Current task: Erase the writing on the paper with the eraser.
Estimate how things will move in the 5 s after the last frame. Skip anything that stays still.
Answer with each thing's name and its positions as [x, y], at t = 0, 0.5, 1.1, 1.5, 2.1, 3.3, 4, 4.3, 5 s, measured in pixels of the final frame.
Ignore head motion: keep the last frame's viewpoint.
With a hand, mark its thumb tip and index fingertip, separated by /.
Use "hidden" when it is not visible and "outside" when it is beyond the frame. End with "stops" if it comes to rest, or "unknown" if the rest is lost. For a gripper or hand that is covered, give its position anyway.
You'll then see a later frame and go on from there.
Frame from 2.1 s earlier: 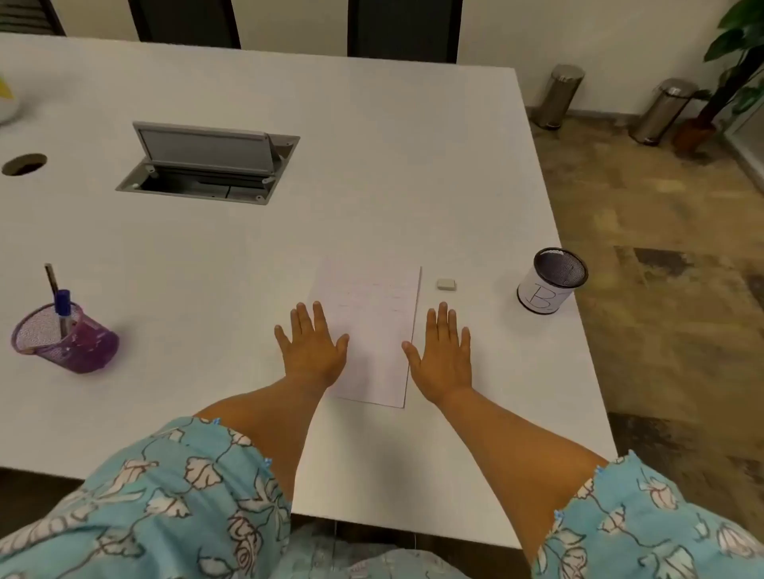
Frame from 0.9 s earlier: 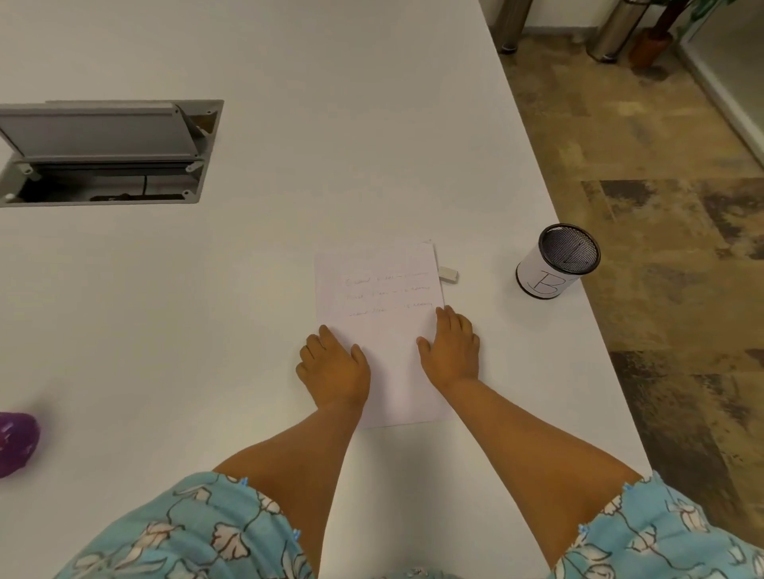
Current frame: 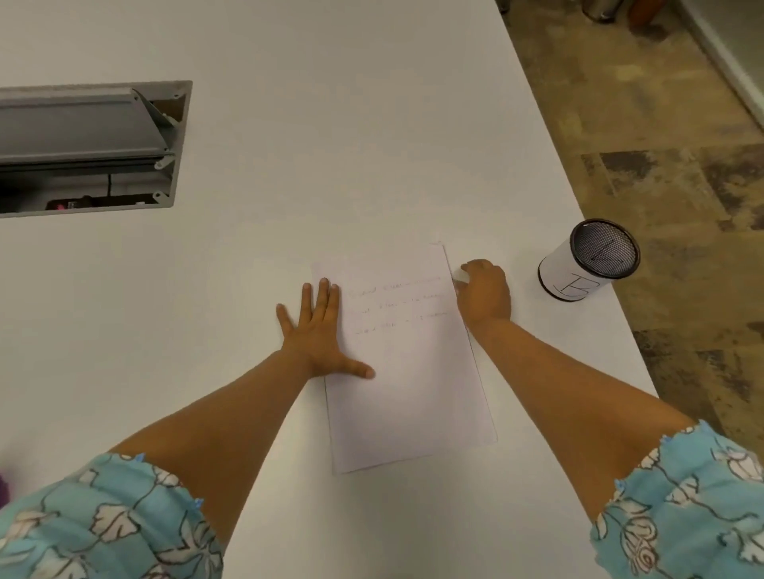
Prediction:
white eraser: [461, 276] [370, 342] [364, 333] [361, 325] [373, 343] [383, 336] [409, 323] [407, 327] [386, 331]
right hand: [468, 282]/[460, 280] [364, 346]/[375, 327] [357, 334]/[368, 321] [353, 326]/[364, 315] [365, 342]/[376, 329] [378, 334]/[387, 328] [399, 325]/[409, 321] [401, 326]/[409, 324] [390, 327]/[399, 323]

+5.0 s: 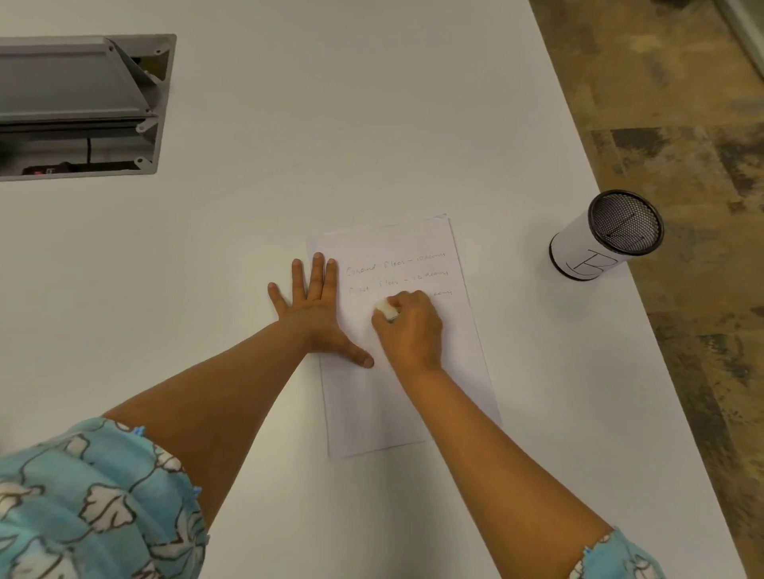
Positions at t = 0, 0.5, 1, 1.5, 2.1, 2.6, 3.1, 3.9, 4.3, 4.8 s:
white eraser: [387, 309] [429, 301] [430, 299] [418, 303] [458, 292] [372, 306] [360, 303] [373, 301] [380, 294] [385, 272]
right hand: [390, 306]/[400, 301] [426, 300]/[435, 300] [419, 302]/[427, 301] [414, 304]/[423, 303] [451, 294]/[458, 299] [363, 301]/[374, 290] [354, 301]/[364, 291] [366, 298]/[376, 290] [375, 291]/[384, 288] [381, 274]/[389, 270]

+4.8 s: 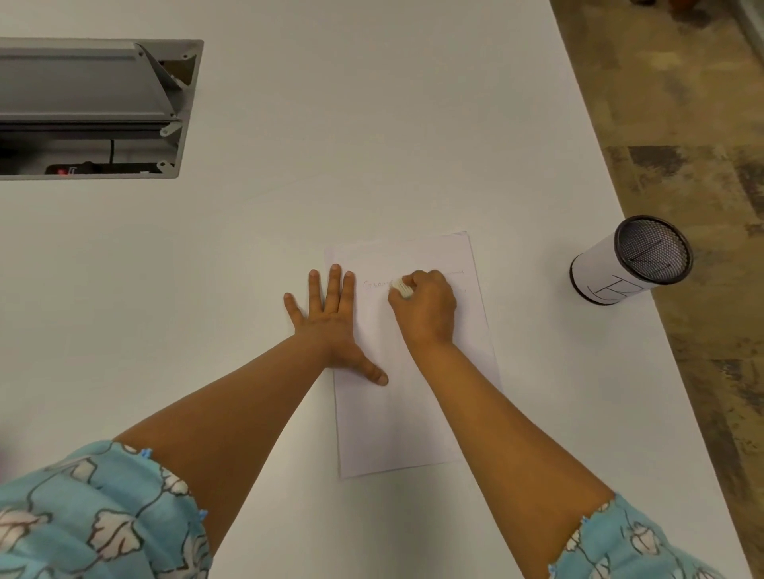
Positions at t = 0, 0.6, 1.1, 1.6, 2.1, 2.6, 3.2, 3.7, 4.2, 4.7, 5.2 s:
white eraser: [402, 288] [415, 310] [427, 300] [455, 288] [561, 286] [538, 288] [523, 275] [445, 305] [464, 298] [432, 303] [469, 300]
left hand: [388, 381]/[346, 272] [389, 380]/[347, 272] [409, 358]/[370, 255] [390, 380]/[348, 268] [391, 380]/[348, 268] [390, 382]/[348, 268] [389, 380]/[351, 268] [429, 361]/[383, 258] stops
right hand: [398, 289]/[406, 286] [413, 303]/[421, 301] [420, 300]/[429, 288] [439, 292]/[435, 283] [559, 283]/[561, 277] [519, 277]/[520, 275] [510, 276]/[505, 273] [439, 306]/[450, 291] [448, 295]/[458, 289] [423, 300]/[432, 296] [460, 295]/[467, 293]

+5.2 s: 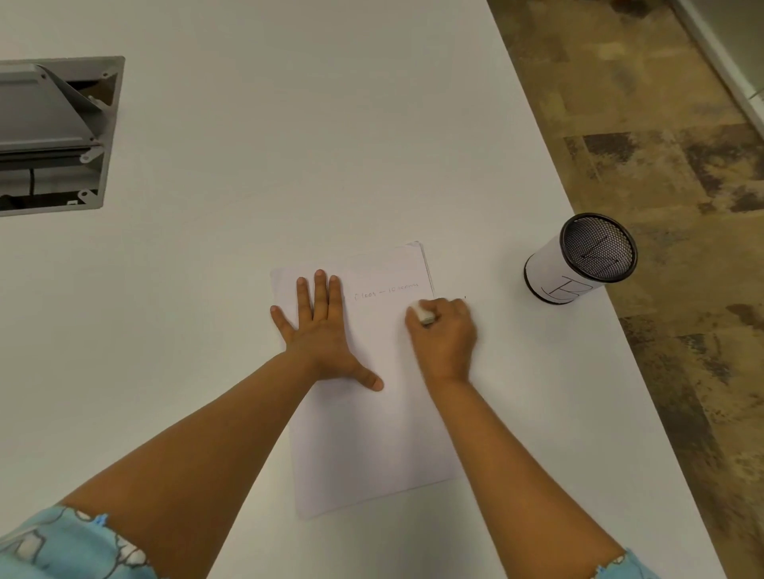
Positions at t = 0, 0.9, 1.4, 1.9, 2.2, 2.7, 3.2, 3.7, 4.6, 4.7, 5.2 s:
white eraser: [424, 313] [430, 306] [408, 304] [361, 317] [419, 293] [401, 306] [390, 325] [394, 344] [433, 328] [437, 328] [327, 334]
left hand: [385, 386]/[331, 276] [384, 385]/[331, 278] [384, 384]/[331, 276] [382, 380]/[330, 277] [385, 385]/[331, 278] [384, 384]/[331, 276] [383, 382]/[331, 276] [386, 383]/[331, 276] [342, 411]/[285, 298] stops
right hand: [414, 309]/[422, 306] [419, 303]/[429, 301] [383, 307]/[392, 302] [348, 315]/[356, 307] [403, 293]/[412, 289] [390, 307]/[399, 300] [380, 328]/[389, 321] [384, 342]/[393, 334] [422, 330]/[435, 317] [424, 329]/[436, 318] [322, 337]/[333, 319]

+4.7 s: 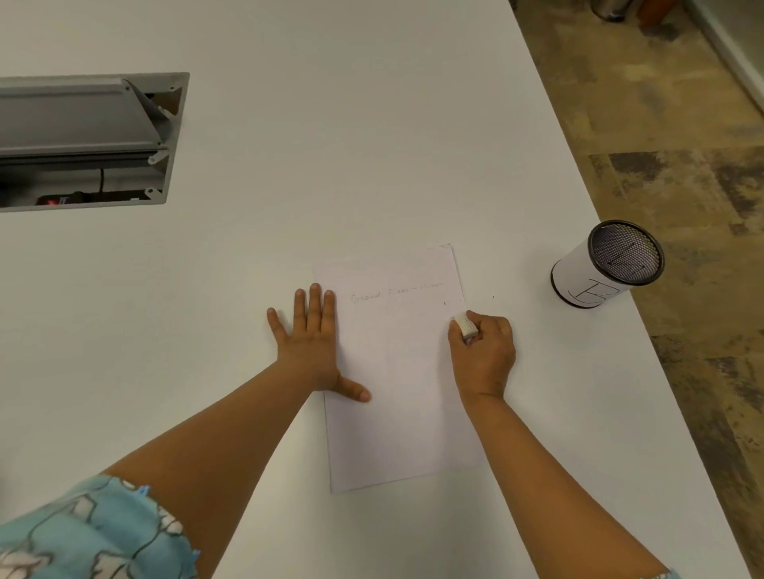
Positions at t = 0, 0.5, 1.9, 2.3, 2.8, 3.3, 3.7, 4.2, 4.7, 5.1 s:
white eraser: [466, 325] [364, 325] [413, 307] [408, 307] [430, 304] [397, 299] [485, 293] [504, 289] [514, 290] [364, 326]
right hand: [453, 325]/[465, 315] [359, 326]/[369, 311] [402, 307]/[413, 300] [399, 303]/[409, 298] [422, 301]/[434, 292] [423, 294]/[401, 285] [475, 289]/[463, 282] [507, 282]/[499, 279] [496, 287]/[491, 284] [355, 320]/[364, 309]

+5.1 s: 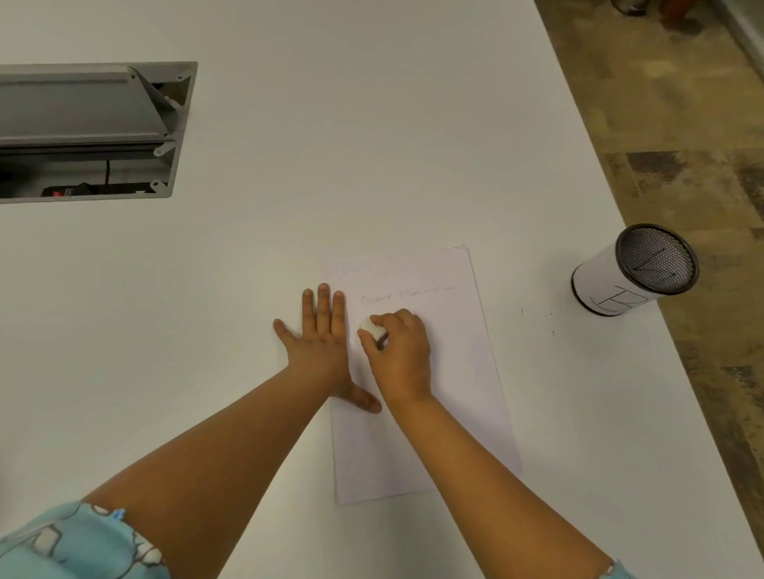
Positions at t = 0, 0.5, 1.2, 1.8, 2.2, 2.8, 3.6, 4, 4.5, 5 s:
white eraser: [374, 330] [369, 309] [376, 327] [379, 289] [383, 293] [396, 307] [412, 301] [412, 299] [386, 307] [390, 306]
left hand: [381, 404]/[332, 292] [381, 404]/[334, 293] [379, 405]/[333, 293] [379, 405]/[333, 293] [380, 405]/[333, 293] [380, 406]/[333, 293] [385, 376]/[334, 289] [376, 344]/[352, 290] stops
right hand: [364, 323]/[373, 312] [357, 306]/[367, 298] [365, 318]/[374, 307] [369, 287]/[379, 278] [373, 289]/[382, 280] [386, 305]/[396, 296] [403, 299]/[416, 286] [404, 305]/[412, 292] [378, 310]/[384, 297] [398, 303]/[402, 299]

